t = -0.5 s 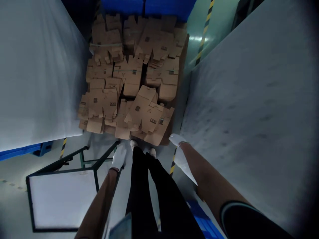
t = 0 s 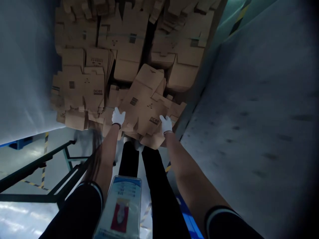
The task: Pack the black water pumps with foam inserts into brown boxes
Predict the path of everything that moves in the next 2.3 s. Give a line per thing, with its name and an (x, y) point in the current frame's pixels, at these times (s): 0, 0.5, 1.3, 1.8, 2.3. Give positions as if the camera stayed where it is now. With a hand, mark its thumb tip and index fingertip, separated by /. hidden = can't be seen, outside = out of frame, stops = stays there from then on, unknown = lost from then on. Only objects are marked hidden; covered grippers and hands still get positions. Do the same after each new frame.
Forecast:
stack of flat brown box blanks: (146, 108) (137, 110) (178, 125) (146, 153) outside
left hand: (124, 112)/(117, 107) (122, 127)/(119, 126) unknown
right hand: (161, 115)/(162, 114) (157, 118)/(160, 116) (195, 154)/(190, 148) (172, 191)/(169, 159) outside/(126, 193)

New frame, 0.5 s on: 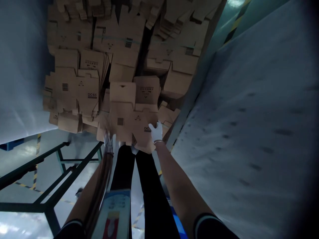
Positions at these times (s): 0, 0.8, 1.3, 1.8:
stack of flat brown box blanks: (132, 114) (170, 132) (137, 161) outside
right hand: (150, 124)/(153, 123) (182, 164)/(180, 156) (155, 208)/(156, 173) outside/(113, 206)

